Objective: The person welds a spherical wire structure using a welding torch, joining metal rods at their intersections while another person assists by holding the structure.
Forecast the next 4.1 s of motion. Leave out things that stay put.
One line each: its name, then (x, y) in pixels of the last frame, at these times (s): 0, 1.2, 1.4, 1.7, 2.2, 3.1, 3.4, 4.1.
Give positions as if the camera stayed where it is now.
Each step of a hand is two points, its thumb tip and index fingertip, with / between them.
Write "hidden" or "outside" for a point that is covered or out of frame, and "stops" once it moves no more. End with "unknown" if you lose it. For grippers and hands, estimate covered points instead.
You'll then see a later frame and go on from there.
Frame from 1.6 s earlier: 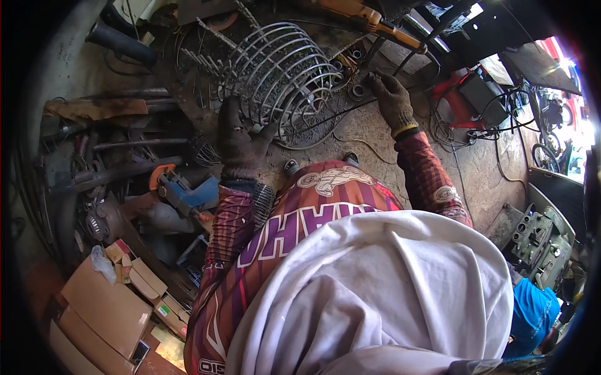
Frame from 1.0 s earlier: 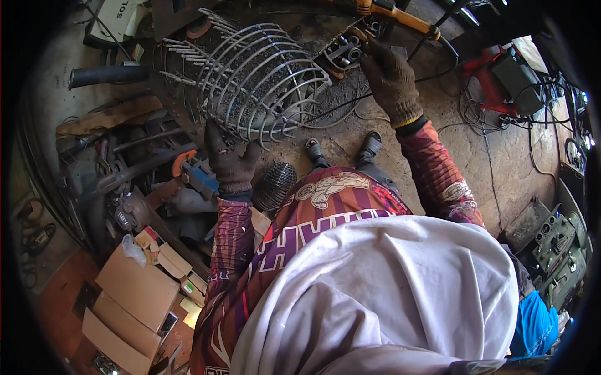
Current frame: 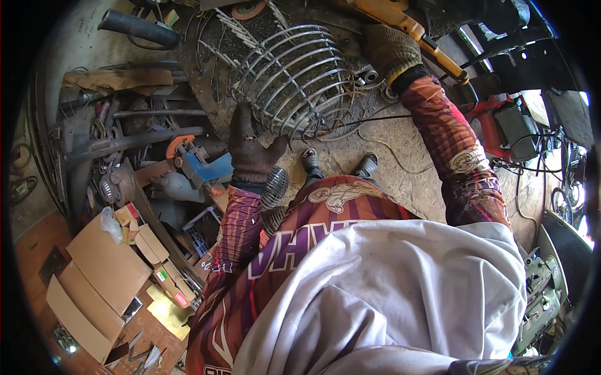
short metal rod: hidden (289, 153) (235, 159) (237, 149) (241, 115) hidden hidden hidden
left hand: (283, 135)/(244, 102) (307, 179)/(307, 166) (257, 175)/(262, 164) (252, 165)/(245, 153) (266, 134)/(236, 111) (270, 117)/(234, 81) (273, 121)/(239, 93) (275, 120)/(244, 90)
right hand: (370, 41)/(371, 39) (313, 199)/(313, 187) (309, 201)/(304, 180) (331, 183)/(334, 162) (324, 195)/(331, 182) (314, 180)/(312, 173) (339, 189)/(335, 184) (353, 181)/(347, 180)

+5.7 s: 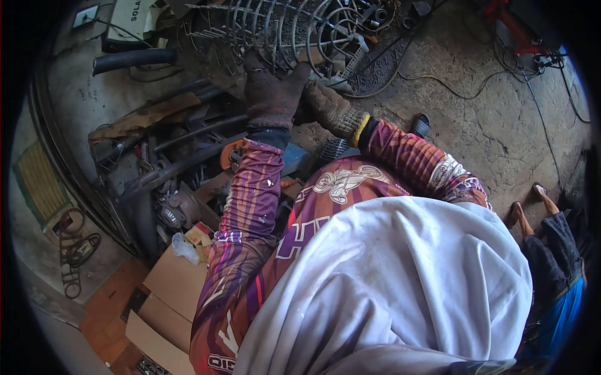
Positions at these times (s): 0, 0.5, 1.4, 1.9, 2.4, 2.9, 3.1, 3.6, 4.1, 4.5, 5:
spherical wire cage: (293, 36) (290, 34) (286, 35) (289, 22) stops
short metal rod: hidden hidden hidden (249, 61) (340, 62) (307, 43) (307, 43) (312, 45) (320, 45) (318, 43) (323, 52)
left hand: (306, 68)/(255, 52) (311, 67)/(264, 54) (299, 74)/(271, 55) (267, 79)/(279, 65) (312, 77)/(304, 79) (314, 62)/(305, 70) (315, 64)/(307, 72) (320, 63)/(312, 72) (320, 65)/(311, 74) (319, 64)/(312, 72) (310, 88)/(307, 93)
right hand: (300, 101)/(296, 95) (306, 80)/(292, 75) (305, 83)/(288, 83) (304, 125)/(312, 107) (394, 96)/(392, 73) (367, 58)/(354, 31) (362, 60)/(347, 37) (369, 65)/(339, 40) (370, 69)/(350, 47) (367, 68)/(349, 45) (370, 79)/(359, 53)

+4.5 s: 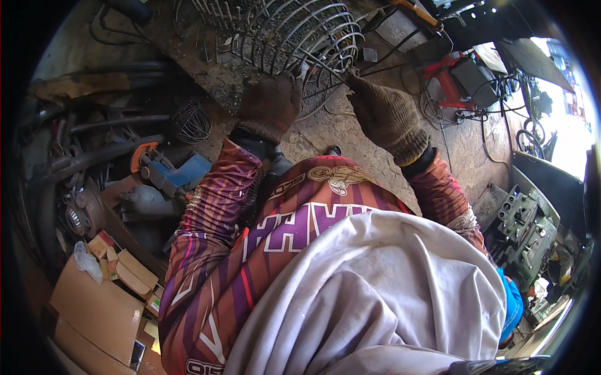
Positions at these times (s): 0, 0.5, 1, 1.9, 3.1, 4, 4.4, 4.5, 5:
short metal rod: (321, 64) (325, 73) (429, 78) (458, 133) (474, 92) (350, 52) (338, 48) (339, 48) (331, 56)
welding electrode holder with electrode: hidden hidden hidden outside (443, 36) (245, 105) (251, 77) (258, 75) (265, 69)
left hand: (299, 81)/(285, 86) (283, 100)/(274, 103) (393, 121)/(393, 110) (455, 5)/outside (470, 110)/(451, 78) (293, 106)/(274, 94) (295, 90)/(281, 77) (298, 92)/(286, 78) (301, 92)/(293, 83)
right hand: (353, 100)/(347, 77) (356, 110)/(353, 86) (425, 123)/(408, 113) (455, 145)/(449, 146) (473, 117)/(468, 109) (395, 72)/(387, 56) (388, 70)/(385, 55) (389, 71)/(386, 57) (371, 82)/(367, 67)

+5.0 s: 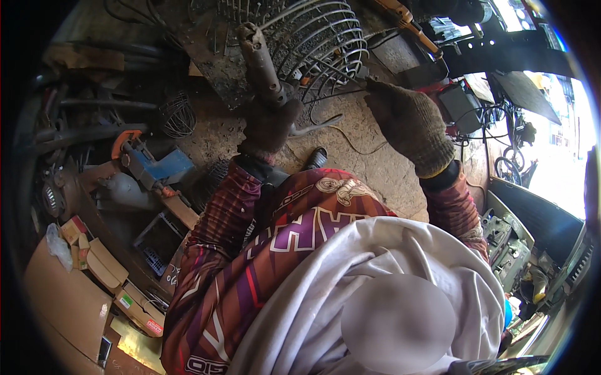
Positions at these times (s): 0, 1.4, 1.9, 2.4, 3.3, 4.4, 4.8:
short metal rod: (336, 70) (331, 74) (328, 72) (321, 69) (328, 69) stops
welding electrode holder with electrode: (264, 73) (262, 78) (231, 94) (185, 177) (183, 162) (195, 151) (197, 149)
left hand: (297, 102)/(290, 91) (298, 106)/(289, 96) (275, 117)/(269, 103) (224, 185)/(214, 171) (218, 175)/(208, 161) (225, 169)/(214, 156) (225, 165)/(213, 154)
right hand: (373, 102)/(370, 86) (355, 111)/(354, 88) (350, 107)/(351, 88) (341, 103)/(340, 85) (349, 100)/(352, 81) stops

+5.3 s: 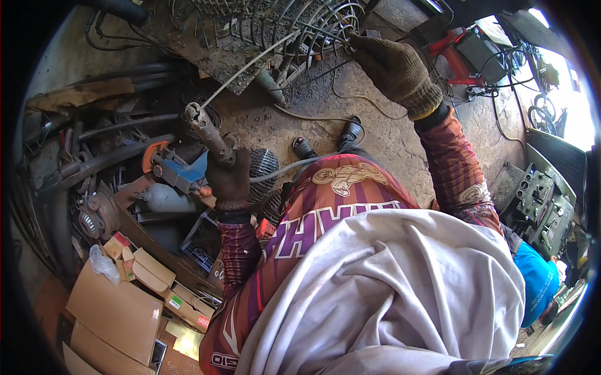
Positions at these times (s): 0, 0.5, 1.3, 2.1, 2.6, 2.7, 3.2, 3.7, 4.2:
welding electrode holder with electrode: (212, 138) (209, 138) (199, 137) (199, 133) (217, 149) (212, 147) (199, 148) (204, 140) (206, 134)
left hand: (244, 149)/(228, 141) (239, 151)/(226, 143) (229, 152)/(217, 143) (227, 148)/(216, 140) (235, 152)/(217, 146) (236, 151)/(221, 145) (234, 159)/(220, 150) (237, 152)/(223, 143) (238, 150)/(224, 139)
right hand: (356, 58)/(351, 42) (356, 58)/(352, 42) (355, 58)/(351, 42) (356, 58)/(352, 41) (356, 58)/(352, 41) (355, 58)/(351, 41) (359, 57)/(354, 40) (357, 59)/(353, 42) (368, 64)/(360, 53)

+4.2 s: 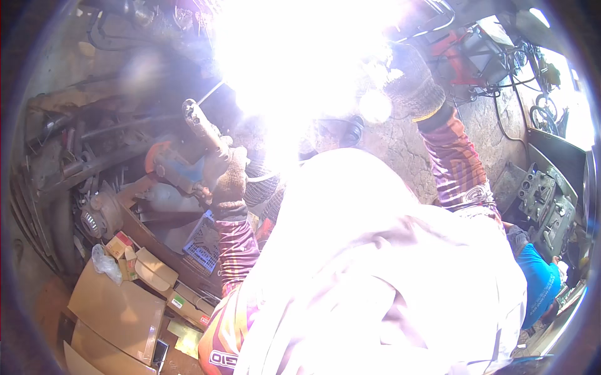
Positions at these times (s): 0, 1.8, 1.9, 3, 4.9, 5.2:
right hand: (372, 64)/(364, 54) (368, 60)/(361, 45) (365, 60)/(360, 46) (363, 56)/(355, 39) stops

